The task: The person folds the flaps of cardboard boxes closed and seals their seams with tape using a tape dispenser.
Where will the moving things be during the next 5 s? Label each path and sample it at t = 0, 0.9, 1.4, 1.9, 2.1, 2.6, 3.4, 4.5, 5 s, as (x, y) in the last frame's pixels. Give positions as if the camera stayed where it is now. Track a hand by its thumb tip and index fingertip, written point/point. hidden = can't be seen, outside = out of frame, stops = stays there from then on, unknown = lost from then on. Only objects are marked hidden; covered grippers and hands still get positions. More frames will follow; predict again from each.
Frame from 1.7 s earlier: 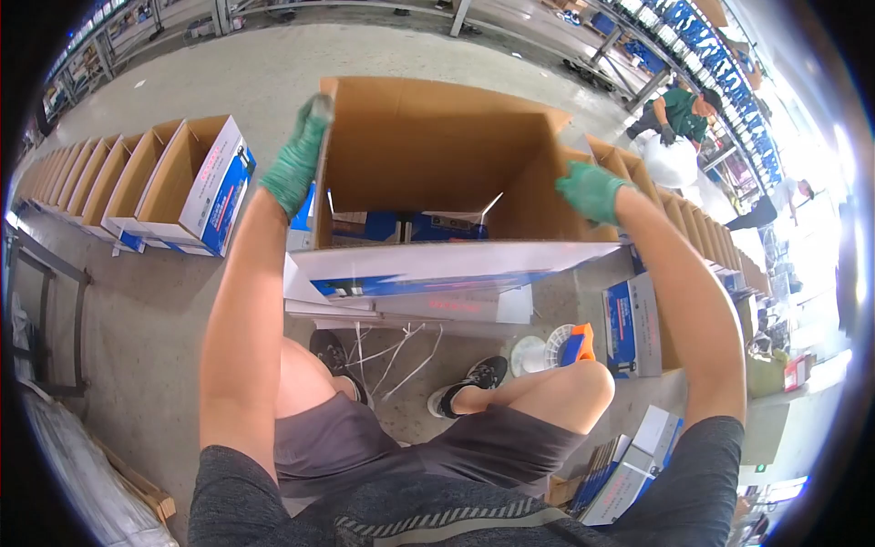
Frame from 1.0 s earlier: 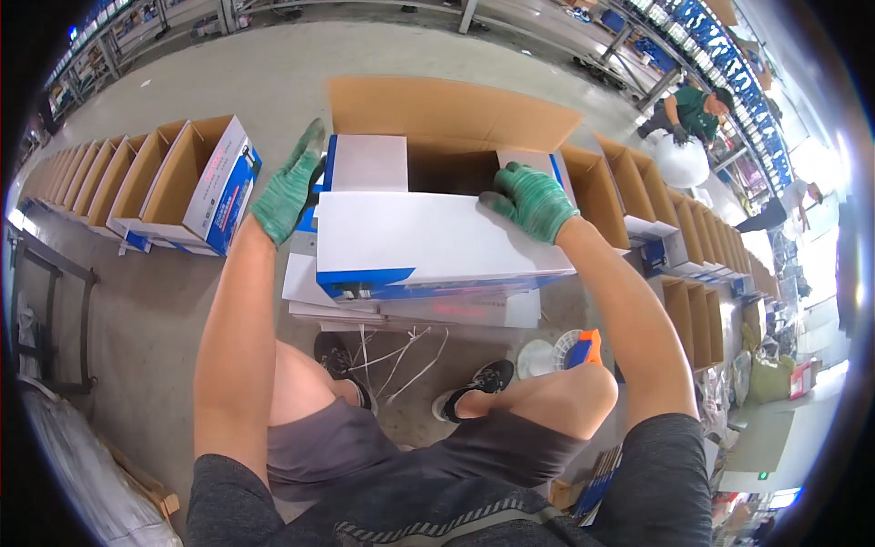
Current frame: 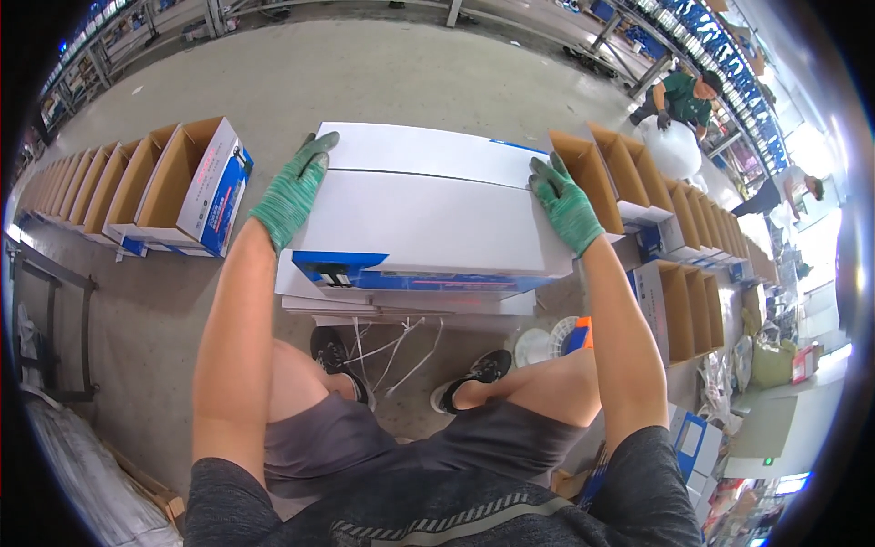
white and blue cardboard box: (431, 205) (438, 220) (439, 211) (428, 212) (420, 211) (413, 213) (413, 213) (436, 209) (463, 215)
orange and blue tape dispenser: (578, 335) (589, 333) (625, 240) (466, 172) (476, 173) (472, 173) (459, 167) (570, 183) (600, 223)
left hand: (326, 156)/(337, 141) (312, 166)/(325, 142) (322, 172)/(335, 147) (329, 174)/(339, 150) (330, 153)/(334, 130) (430, 157)/(463, 181) (400, 149)/(401, 162) (365, 234)/(381, 154) (389, 236)/(409, 186)
right hand: (532, 187)/(531, 166) (583, 345)/(604, 323) (634, 250)/(637, 232) (483, 158)/(477, 153) (501, 170)/(489, 158) (514, 168)/(497, 160) (496, 163)/(492, 161) (581, 185)/(584, 176) (584, 222)/(593, 211)

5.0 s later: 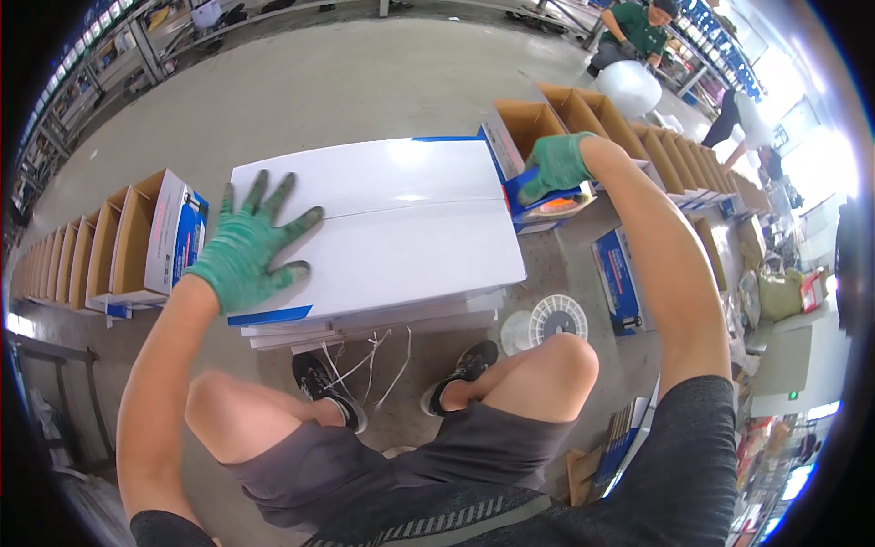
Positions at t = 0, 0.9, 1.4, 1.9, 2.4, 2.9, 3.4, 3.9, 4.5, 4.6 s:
white and blue cardboard box: (376, 230) (385, 228) (370, 236) (508, 138) (709, 264) (625, 300) (620, 286) (641, 268) (641, 281) (641, 281)
orange and blue tape dispenser: (547, 200) (571, 284) (569, 303) (567, 323) stops
left hand: (309, 269)/(320, 211) (515, 207)/(506, 196) (250, 226)/(241, 184) (167, 186)/(211, 153) (613, 200)/(644, 146) (495, 259)/(507, 225) (336, 264)/(347, 237) (316, 261)/(319, 242) (363, 442)/(304, 435) (352, 463)/(299, 457)
right hand: (532, 200)/(544, 183) (560, 298)/(578, 275) (503, 219)/(500, 206) (634, 248)/(610, 182) (751, 374)/(726, 335) (633, 354)/(648, 347) (615, 315)/(616, 306) (649, 276)/(655, 270) (633, 362)/(631, 348) (629, 378)/(627, 363)

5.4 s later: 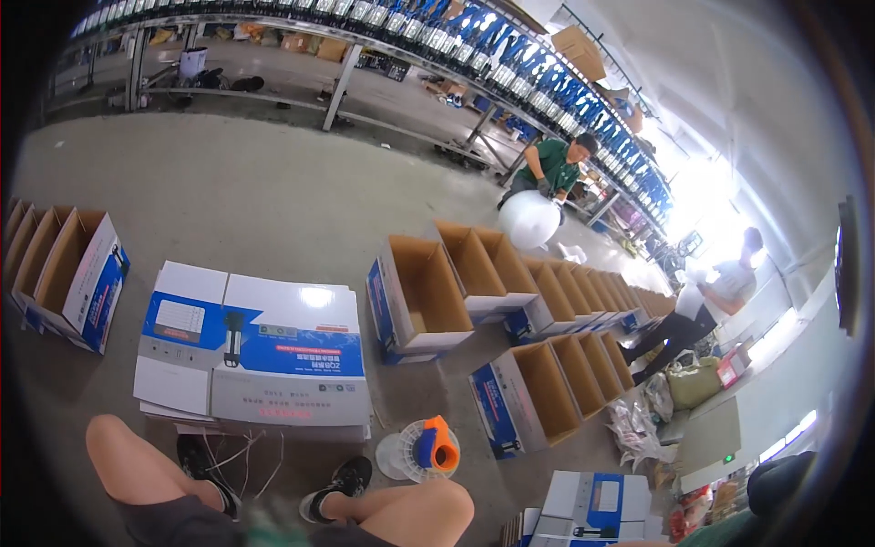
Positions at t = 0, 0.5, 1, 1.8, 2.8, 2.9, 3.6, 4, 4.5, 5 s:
white and blue cardboard box: (253, 345) (253, 345) (253, 345) (253, 348) (244, 304) (241, 327) (247, 313) (266, 309) (262, 314) (248, 317)
left hand: (215, 468)/(218, 437) (225, 482)/(229, 455) (217, 485)/(224, 462) (147, 345)/(139, 332) (99, 254)/(97, 250) (83, 245)/(80, 235) (93, 244)/(91, 229) (186, 274)/(153, 221) (173, 280)/(153, 227) (174, 319)/(148, 249)
right hand: (521, 489)/(517, 476) (535, 509)/(534, 495) (503, 519)/(503, 505) (407, 395)/(404, 382) (407, 335)/(414, 318) (416, 328)/(421, 289) (380, 306)/(395, 300) (329, 324)/(336, 312) (291, 338)/(311, 316) (308, 257)/(307, 229)

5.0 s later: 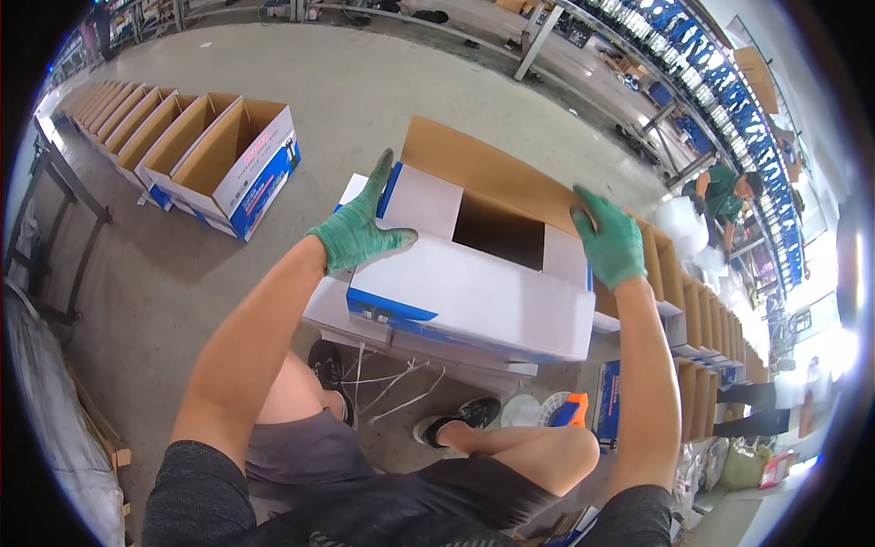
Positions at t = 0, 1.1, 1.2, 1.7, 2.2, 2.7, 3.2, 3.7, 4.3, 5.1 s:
white and blue cardboard box: (479, 253) (489, 279) (491, 281) (486, 276) (471, 270) (462, 267) (462, 267) (462, 267) (469, 274) (527, 277)
orange and blue tape dispenser: (570, 412) (570, 412) (570, 412) (623, 361) (540, 261) (545, 266) (546, 263) (519, 247) (516, 252) (621, 318)
left hand: (414, 237)/(390, 154) (389, 215)/(406, 188) (391, 214)/(409, 187) (395, 217)/(410, 189) (400, 220)/(416, 193) (456, 221)/(459, 227) (504, 248)/(513, 265) (333, 186)/(341, 192) (411, 250)/(412, 187) (421, 290)/(454, 240)
right hand: (577, 220)/(580, 193) (622, 353)/(630, 336) (602, 391)/(616, 376) (622, 367)/(635, 351) (551, 253)/(543, 240) (561, 261)/(548, 249) (563, 259)/(548, 248) (533, 245)/(529, 236) (526, 247)/(521, 244) (617, 319)/(625, 312)

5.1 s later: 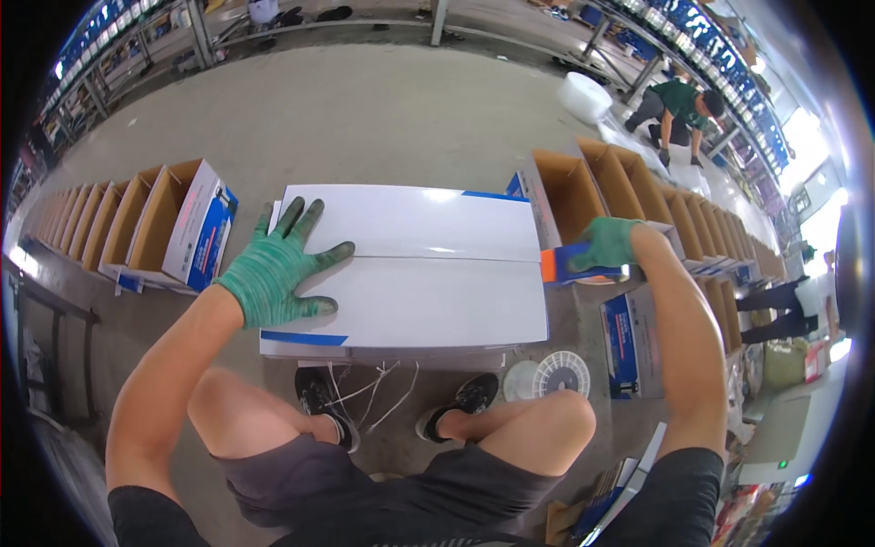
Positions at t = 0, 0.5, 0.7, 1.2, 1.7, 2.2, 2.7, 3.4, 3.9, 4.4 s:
white and blue cardboard box: (410, 267) (412, 266) (414, 266) (411, 273) (416, 276) (607, 267) (682, 337) (611, 352) (632, 335) (629, 346)
orange and blue tape dispenser: (580, 265) (573, 265) (565, 290) (568, 365) (570, 377) stops
left hand: (330, 306)/(349, 244) (544, 292)/(548, 271) (547, 288)/(535, 279) (454, 248)/(482, 223) (273, 230)/(287, 226) (382, 220)/(385, 159) (616, 295)/(639, 274) (389, 322)/(396, 289) (390, 330)/(396, 292) (351, 299)/(356, 271)
right hand: (575, 268)/(587, 255) (552, 294)/(564, 279) (560, 305)/(570, 282) (571, 366)/(581, 355) (503, 259)/(508, 250) (726, 330)/(658, 302) (665, 434)/(667, 426) (596, 376)/(602, 364) (641, 352)/(651, 350) (557, 296)/(558, 292)

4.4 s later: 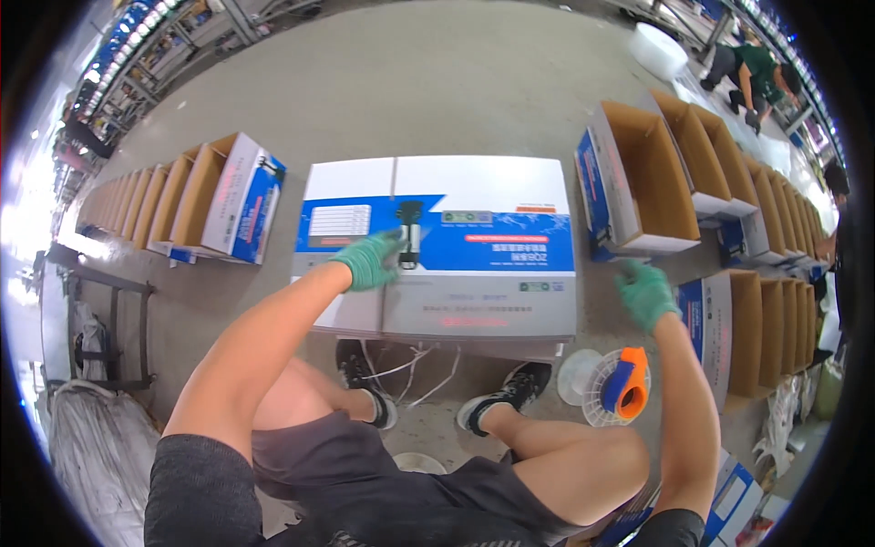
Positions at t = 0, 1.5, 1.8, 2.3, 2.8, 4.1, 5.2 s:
white and blue cardboard box: (437, 246) (397, 235) (389, 240) (414, 217) (424, 212) (434, 234) hidden
left hand: (388, 271)/(396, 240) (171, 177)/(192, 169) (186, 174)/(188, 176) (180, 173)/(193, 151) (334, 197)/(273, 136) (307, 220)/(305, 183) unknown
right hand: (627, 282)/(628, 276) (593, 289)/(603, 258) (574, 288)/(569, 264) (609, 212)/(621, 199) (489, 289)/(479, 259) (547, 225)/(533, 189) (635, 385)/(659, 358)

